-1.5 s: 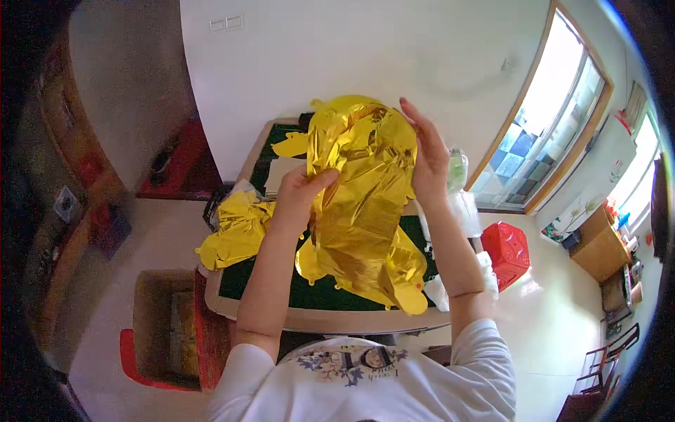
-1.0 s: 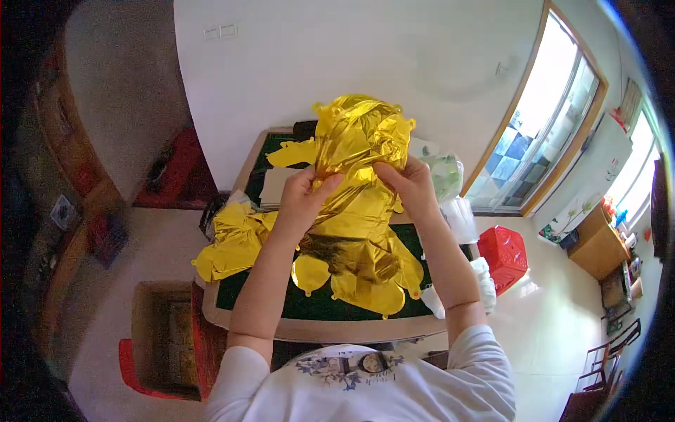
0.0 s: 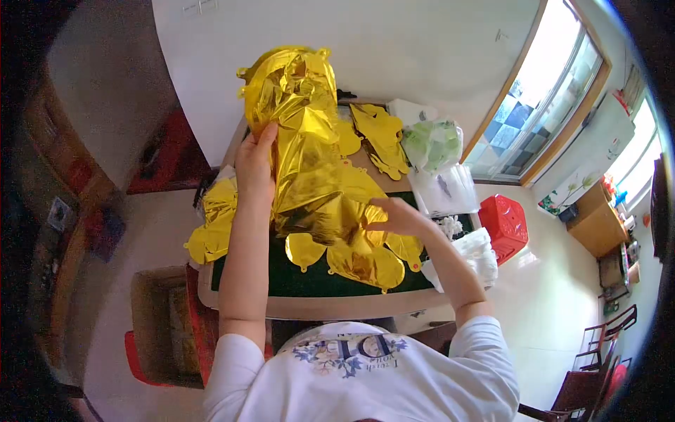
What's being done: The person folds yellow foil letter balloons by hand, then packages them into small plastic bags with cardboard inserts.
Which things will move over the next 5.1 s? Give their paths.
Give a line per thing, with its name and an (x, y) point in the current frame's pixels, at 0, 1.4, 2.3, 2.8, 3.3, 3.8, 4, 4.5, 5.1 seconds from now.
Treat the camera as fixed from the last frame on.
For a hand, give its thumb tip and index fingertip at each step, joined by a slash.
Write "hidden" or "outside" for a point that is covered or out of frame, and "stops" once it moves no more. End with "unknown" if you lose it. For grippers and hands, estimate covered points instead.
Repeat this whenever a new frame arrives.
gold foil balloon: (308, 158) (362, 227) (353, 221) stops
left hand: (270, 124)/(278, 118) (330, 199)/(326, 193) (333, 261)/(333, 250) (337, 265)/(337, 253) (337, 265)/(337, 255) (326, 245)/(326, 232) (319, 227)/(321, 219) (320, 240)/(321, 232) (318, 242)/(321, 234)
right hand: (369, 226)/(370, 207) (406, 257)/(406, 253) (359, 264)/(358, 247) (359, 262)/(359, 245) (360, 262)/(360, 245) (381, 233)/(382, 219) (386, 225)/(386, 214) stops

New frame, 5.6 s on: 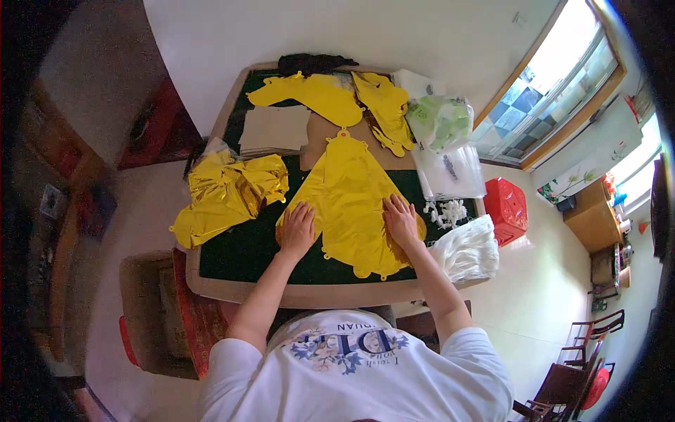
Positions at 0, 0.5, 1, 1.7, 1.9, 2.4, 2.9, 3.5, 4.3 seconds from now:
left hand: (312, 222)/(312, 209) (316, 191)/(314, 183) (321, 182)/(317, 175) (327, 194)/(325, 182) (337, 216)/(339, 204) (343, 224)/(343, 212) (343, 225)/(343, 213) (345, 222)/(345, 210) (349, 216)/(349, 203)
right hand: (386, 212)/(387, 199) (384, 201)/(385, 191) (376, 188)/(375, 189) (389, 184)/(389, 181) (399, 189)/(401, 189) (388, 192)/(396, 193) (377, 208)/(378, 203) (366, 206)/(364, 193) (370, 198)/(367, 188)

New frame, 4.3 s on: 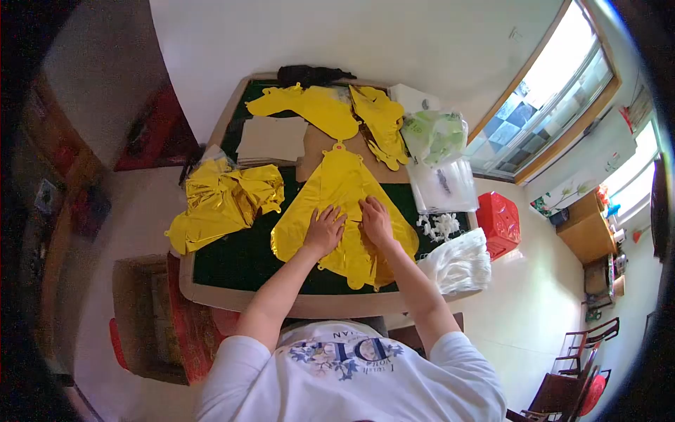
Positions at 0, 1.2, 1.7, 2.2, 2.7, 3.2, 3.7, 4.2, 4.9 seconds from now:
right hand: (364, 211)/(362, 201) (363, 210)/(364, 195) (373, 229)/(375, 208) (399, 247)/(402, 241) (398, 247)/(404, 242) (386, 252)/(381, 245) (373, 256)/(369, 244) (354, 265)/(347, 252) (354, 257)/(346, 243)

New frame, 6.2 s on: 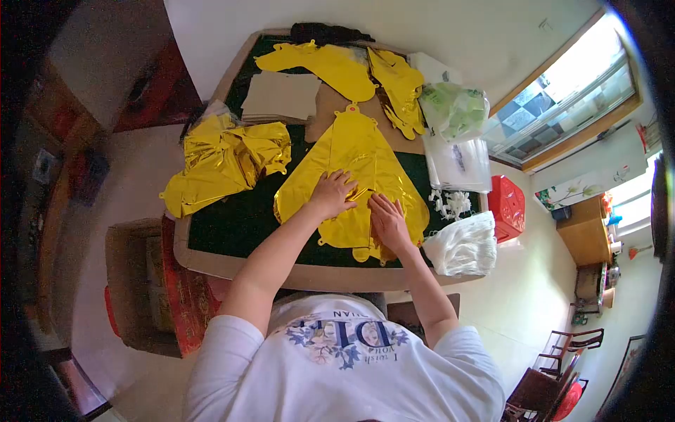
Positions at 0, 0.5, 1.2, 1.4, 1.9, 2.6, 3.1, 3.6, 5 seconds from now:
right hand: (374, 215)/(372, 200) (375, 251)/(378, 228) (410, 215)/(403, 209) (389, 233)/(385, 218) (392, 236)/(388, 223) (373, 231)/(368, 216) (370, 229)/(366, 216) (378, 235)/(372, 220) (371, 239)/(370, 218)

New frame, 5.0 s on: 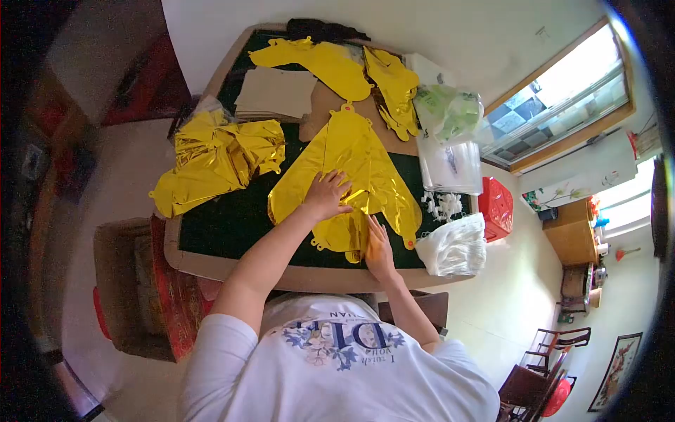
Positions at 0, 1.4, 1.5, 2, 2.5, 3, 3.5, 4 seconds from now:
gold foil balloon: (345, 181) (346, 182) (346, 182) (344, 180) (338, 174) (338, 175) (336, 176) (332, 174)
right hand: (365, 240)/(365, 220) (373, 270)/(369, 258) (389, 242)/(389, 242) (415, 205)/(421, 201) (389, 169)/(392, 156) (362, 211)/(362, 181) (389, 186)/(387, 168) (367, 157)/(375, 142)

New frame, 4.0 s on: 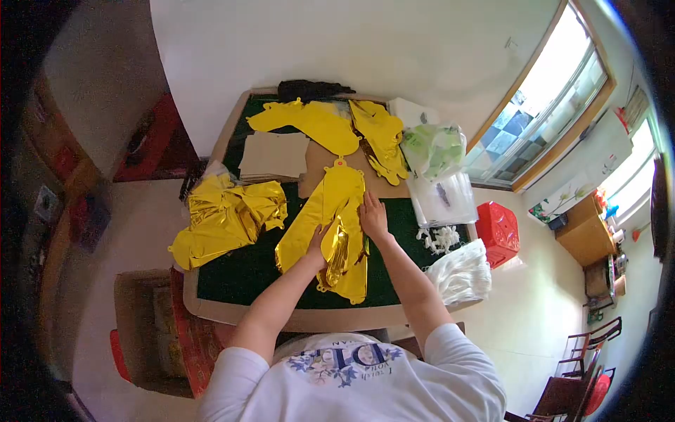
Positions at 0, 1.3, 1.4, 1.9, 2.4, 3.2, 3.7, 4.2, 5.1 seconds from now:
left hand: (340, 249)/(342, 231) (360, 262)/(360, 246) (356, 266)/(356, 248) (355, 263)/(354, 243) (361, 272)/(360, 253) (361, 275)/(364, 255) stops

